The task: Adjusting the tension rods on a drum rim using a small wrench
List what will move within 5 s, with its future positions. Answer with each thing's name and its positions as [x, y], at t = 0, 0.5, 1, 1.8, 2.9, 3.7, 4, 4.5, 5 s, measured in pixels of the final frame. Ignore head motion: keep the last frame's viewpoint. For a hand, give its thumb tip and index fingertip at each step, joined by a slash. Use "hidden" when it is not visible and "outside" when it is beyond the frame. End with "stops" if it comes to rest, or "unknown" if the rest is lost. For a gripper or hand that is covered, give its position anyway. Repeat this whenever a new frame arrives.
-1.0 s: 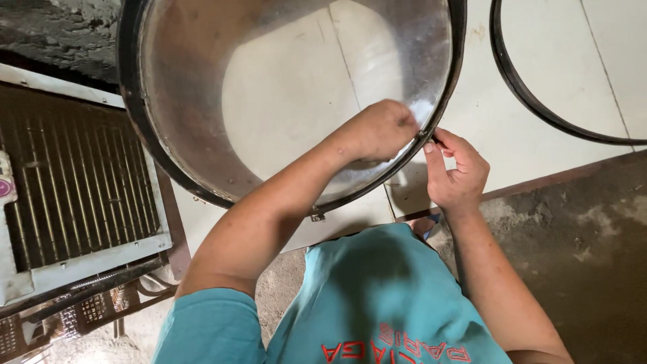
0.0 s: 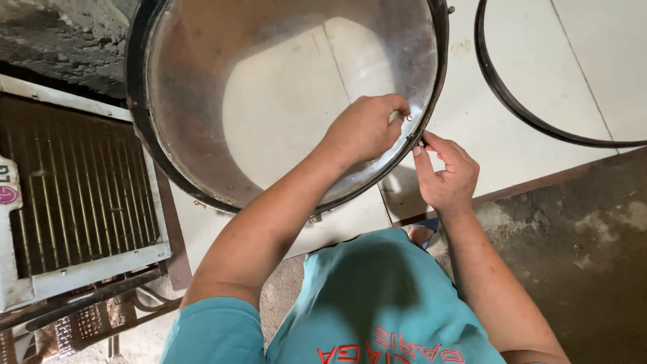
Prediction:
small silver wrench: hidden hidden [394, 131] [340, 168] [336, 176] [373, 132] [364, 185] [297, 192] hidden
small metal bolt with nut: [420, 143] [420, 143] [419, 142] hidden [421, 142] [439, 167] [413, 192] [447, 183] hidden
left hand: [401, 124]/[407, 119] [410, 124]/[400, 122] [413, 138]/[407, 136] [416, 149]/[414, 147] [411, 149]/[410, 142] [396, 135]/[394, 131] [396, 191]/[400, 181] [316, 193]/[316, 196] [334, 150]/[342, 165]
right hand: [417, 148]/[423, 134] [421, 144]/[425, 137] [415, 146]/[424, 136] [421, 140]/[425, 140] [422, 145]/[428, 145] [445, 168]/[450, 163] [410, 205]/[427, 199] [453, 184]/[465, 181] [463, 144]/[468, 114]

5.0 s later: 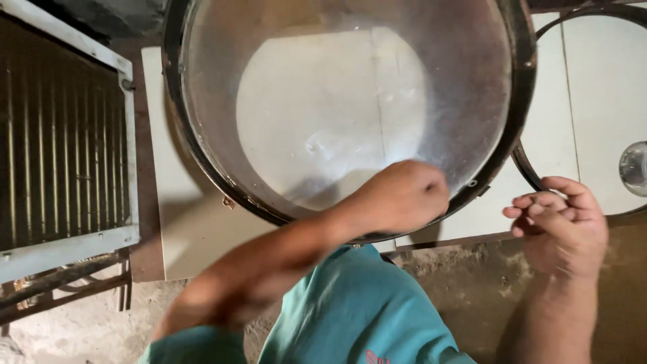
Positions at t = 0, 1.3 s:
left hand: [436, 197]/[434, 211] [590, 258]/[588, 250]
right hand: [534, 210]/[546, 185] [574, 260]/[581, 249]

